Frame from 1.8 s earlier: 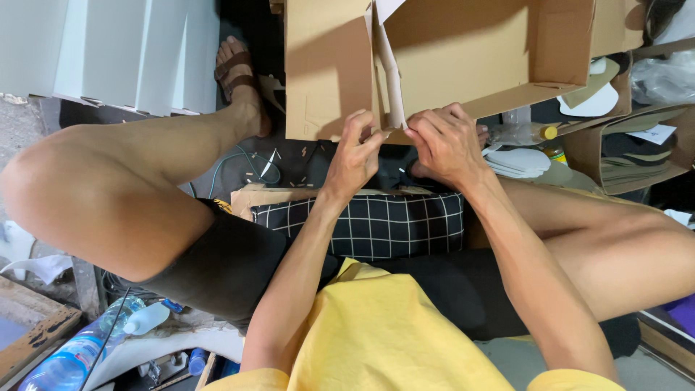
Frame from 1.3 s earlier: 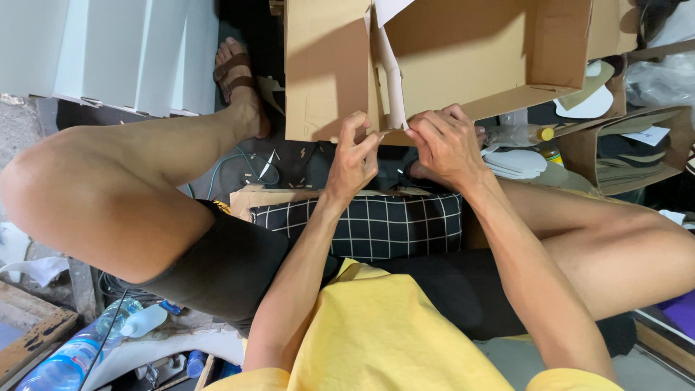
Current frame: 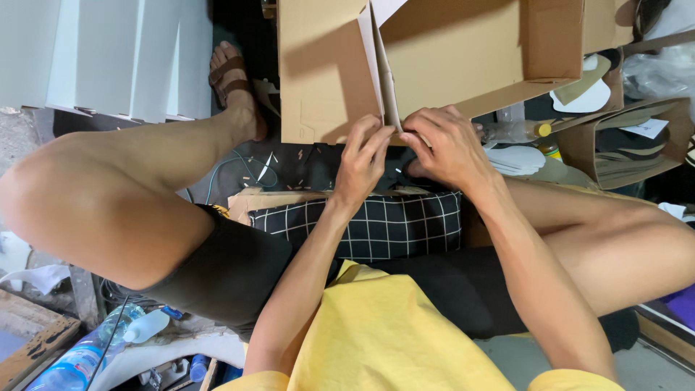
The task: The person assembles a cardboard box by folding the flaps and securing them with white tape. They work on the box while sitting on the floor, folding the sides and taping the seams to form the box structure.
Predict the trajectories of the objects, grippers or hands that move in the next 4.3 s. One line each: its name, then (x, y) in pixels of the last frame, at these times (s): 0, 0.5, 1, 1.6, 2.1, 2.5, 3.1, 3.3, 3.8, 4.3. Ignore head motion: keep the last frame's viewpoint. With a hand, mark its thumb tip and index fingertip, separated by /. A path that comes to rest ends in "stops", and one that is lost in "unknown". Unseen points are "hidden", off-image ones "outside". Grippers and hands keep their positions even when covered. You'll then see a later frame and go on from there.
white cardboard shoebox with brown interior: (469, 49) (474, 49) (476, 51) (493, 55) (510, 63) (516, 58) (489, 61) (456, 57) (474, 39) (465, 34)
left hand: (387, 141)/(395, 133) (395, 136)/(386, 111) (393, 135)/(372, 123) (424, 132)/(399, 122) (409, 115)/(403, 110) (412, 115)/(406, 112) (391, 120)/(386, 123) (367, 122)/(358, 104) (372, 20)/outside (363, 22)/(363, 21)
right hand: (404, 140)/(408, 138) (400, 137)/(405, 133) (409, 137)/(402, 133) (412, 127)/(411, 130) (423, 120)/(425, 125) (430, 124)/(431, 129) (420, 142)/(408, 143) (401, 159)/(393, 156) (393, 12)/outside outside

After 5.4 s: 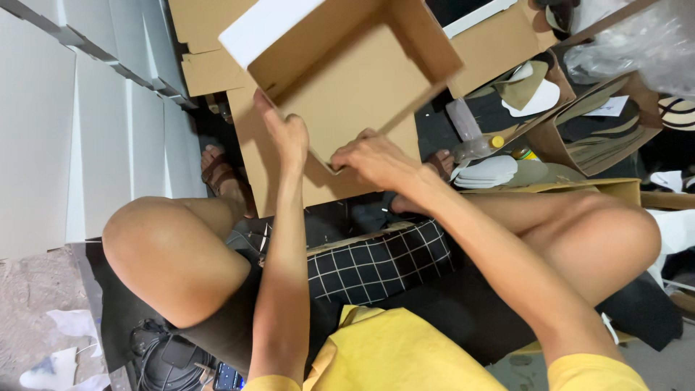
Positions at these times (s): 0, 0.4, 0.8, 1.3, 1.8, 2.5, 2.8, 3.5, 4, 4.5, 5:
white cardboard shoebox with brown interior: (345, 71) (315, 56) (301, 41) (320, 46) (318, 46) (330, 94) (336, 172) outside (11, 298) (65, 268) (83, 283)
left hand: (293, 122)/(257, 92) (334, 195)/(322, 174) (246, 83)/(192, 16) (253, 71)/(186, 38) outside/(232, 8) (242, 83)/(232, 107) (207, 231)/(216, 200) outside (25, 354)/(64, 327) (49, 279)/(47, 281) (92, 273)/(46, 305)
right hand: (359, 172)/(346, 177) (378, 161)/(382, 112) (374, 131)/(391, 96) (398, 88)/(420, 71) (385, 2)/outside (394, 55)/(398, 64) (422, 126)/(411, 116) (438, 259)/(398, 166) (405, 204)/(384, 156) (418, 170)/(400, 148) (344, 192)/(339, 177)

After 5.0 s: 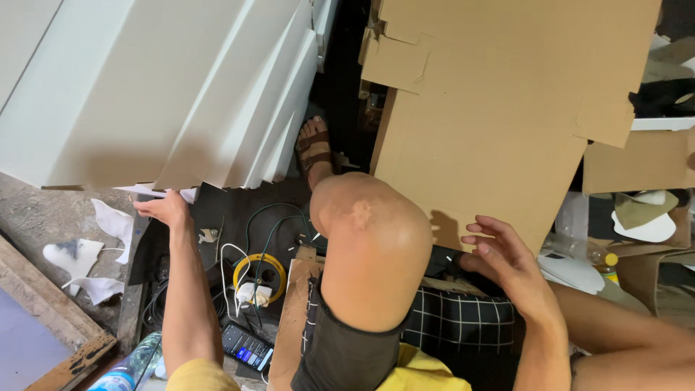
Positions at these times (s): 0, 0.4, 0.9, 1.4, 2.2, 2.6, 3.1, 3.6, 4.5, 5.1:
white cardboard shoebox with brown interior: (157, 192) (176, 180) stops
flat brown cardboard box blank: (505, 87) (505, 87) (497, 135) (481, 138) (475, 145) (479, 138) (485, 135) (489, 126) (486, 115) (494, 116)
left hand: (172, 187)/(119, 198) (263, 288)/(230, 286) (436, 266)/(444, 229) (422, 239)/(437, 209) (440, 212)/(442, 191) (450, 220)/(452, 194) (447, 220)/(447, 218) (438, 214)/(434, 212) (446, 199)/(442, 184) (437, 223)/(441, 217)
right hand: (484, 251)/(477, 230) (420, 260)/(428, 220) (459, 248)/(462, 218) (458, 243)/(460, 214) (461, 206)/(482, 198) (461, 210)/(489, 190) (477, 232)/(466, 220) (468, 224)/(471, 229) (470, 201)/(468, 194) (464, 230)/(460, 222)

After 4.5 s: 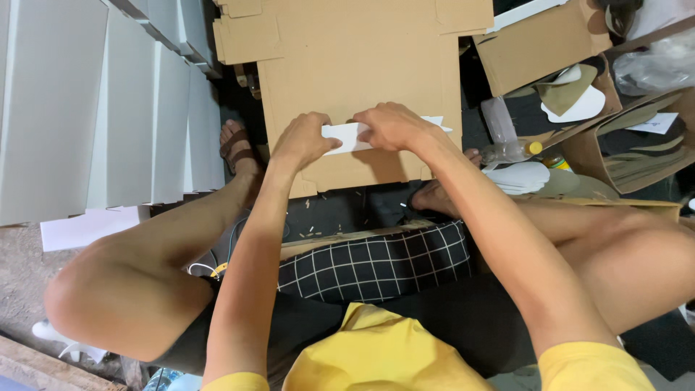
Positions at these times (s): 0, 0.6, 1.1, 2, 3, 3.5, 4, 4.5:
flat brown cardboard box blank: (356, 60) (357, 57) (357, 59) (361, 62) (349, 61) (352, 70) (347, 69) (348, 74)
left hand: (337, 151)/(333, 140) (341, 177)/(341, 170) (345, 162)/(333, 161) (322, 191)/(282, 171) (324, 158)/(321, 150) (295, 198)/(296, 194) (277, 149)/(278, 151) (307, 183)/(305, 176)
right hand: (363, 145)/(361, 139) (365, 173)/(359, 168) (357, 156)/(365, 155) (425, 166)/(466, 146) (430, 162)/(427, 139) (447, 167)/(443, 163) (431, 162)/(427, 154) (440, 133)/(433, 135)

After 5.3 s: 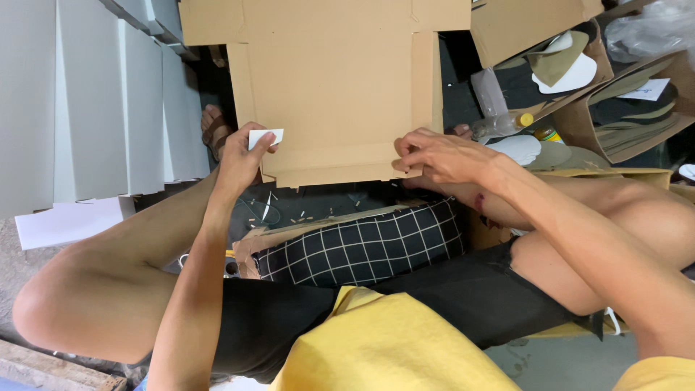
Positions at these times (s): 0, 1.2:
left hand: (275, 142)/(276, 145) (304, 135)/(306, 133)
right hand: (422, 180)/(414, 178) (389, 119)/(399, 114)

